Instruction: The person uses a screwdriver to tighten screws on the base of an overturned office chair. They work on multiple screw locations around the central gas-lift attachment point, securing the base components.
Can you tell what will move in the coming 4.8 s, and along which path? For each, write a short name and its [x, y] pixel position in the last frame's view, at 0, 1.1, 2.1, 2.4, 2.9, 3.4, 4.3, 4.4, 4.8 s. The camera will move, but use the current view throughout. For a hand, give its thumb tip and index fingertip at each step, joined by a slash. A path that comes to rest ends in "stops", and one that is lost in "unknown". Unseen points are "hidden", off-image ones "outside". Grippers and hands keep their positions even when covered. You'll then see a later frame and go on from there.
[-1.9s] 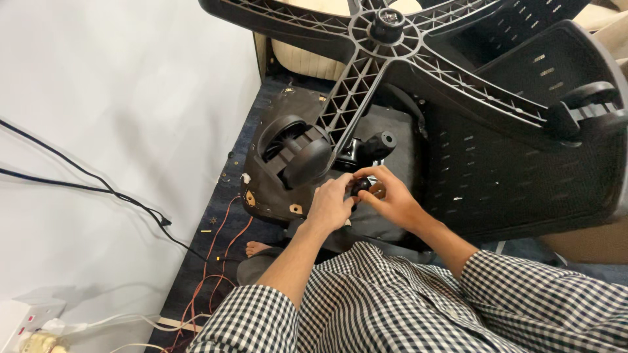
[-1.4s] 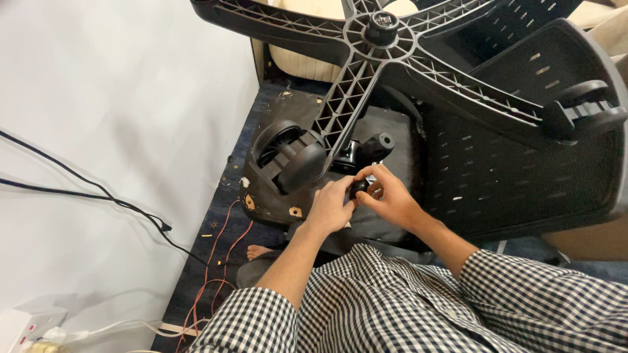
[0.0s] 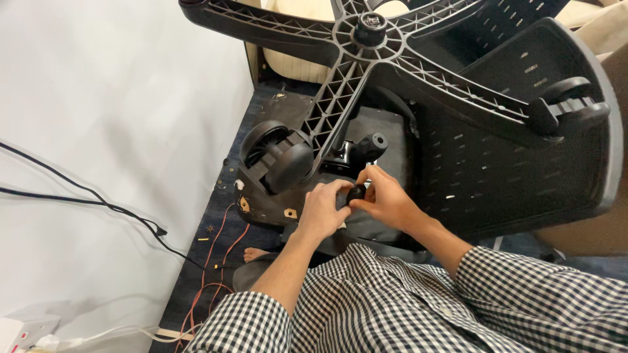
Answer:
right hand: [353, 205]/[362, 186] [351, 207]/[349, 186] [351, 205]/[360, 186] [354, 204]/[353, 183] [352, 205]/[361, 189] [349, 208]/[364, 189] [350, 204]/[352, 186] [352, 203]/[352, 187] [350, 206]/[361, 189]

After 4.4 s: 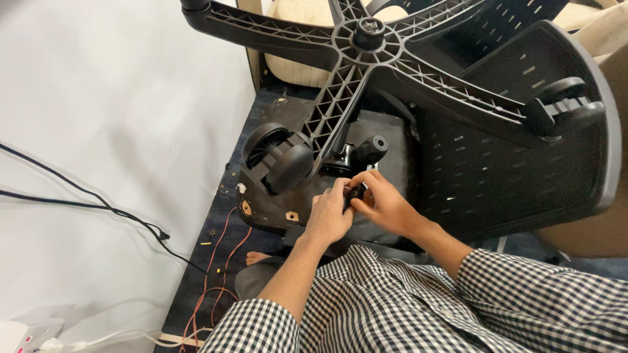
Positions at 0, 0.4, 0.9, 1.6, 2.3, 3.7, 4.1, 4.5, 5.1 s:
left hand: [352, 209]/[351, 184] [352, 214]/[351, 187] [351, 204]/[342, 173] [350, 211]/[348, 186] [351, 216]/[343, 191] [349, 213]/[351, 193] [350, 213]/[352, 189] [352, 213]/[350, 190] [351, 207]/[346, 177]

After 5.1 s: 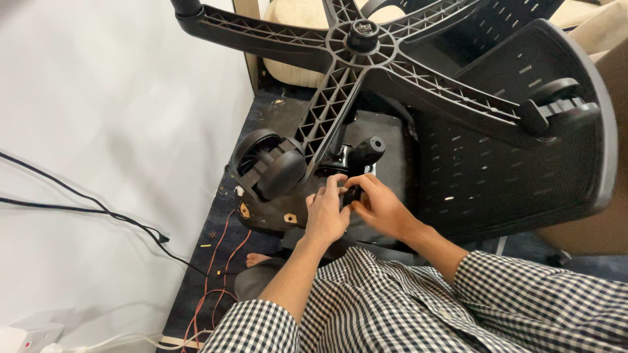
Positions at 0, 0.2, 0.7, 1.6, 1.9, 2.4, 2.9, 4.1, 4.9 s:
left hand: [349, 208]/[344, 179] [349, 214]/[348, 188] [350, 215]/[339, 194] [348, 212]/[346, 184] [349, 210]/[349, 186] [347, 210]/[348, 186] [349, 207]/[346, 181] [351, 208]/[345, 182] [349, 210]/[348, 186]

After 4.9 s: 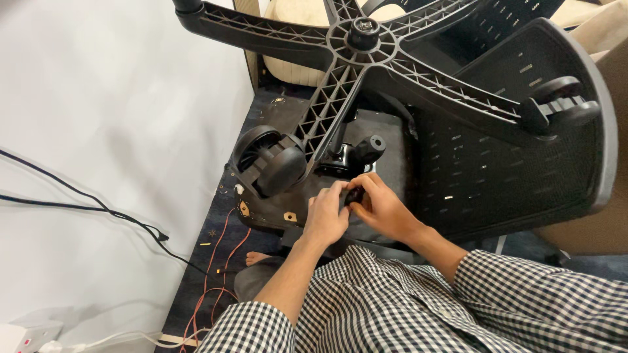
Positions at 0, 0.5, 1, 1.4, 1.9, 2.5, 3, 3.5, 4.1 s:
left hand: [349, 208]/[348, 184] [353, 214]/[351, 187] [348, 216]/[348, 194] [350, 218]/[346, 197] [343, 211]/[344, 180] [348, 218]/[348, 192] [348, 218]/[348, 194] [347, 208]/[348, 183] [349, 221]/[349, 195]

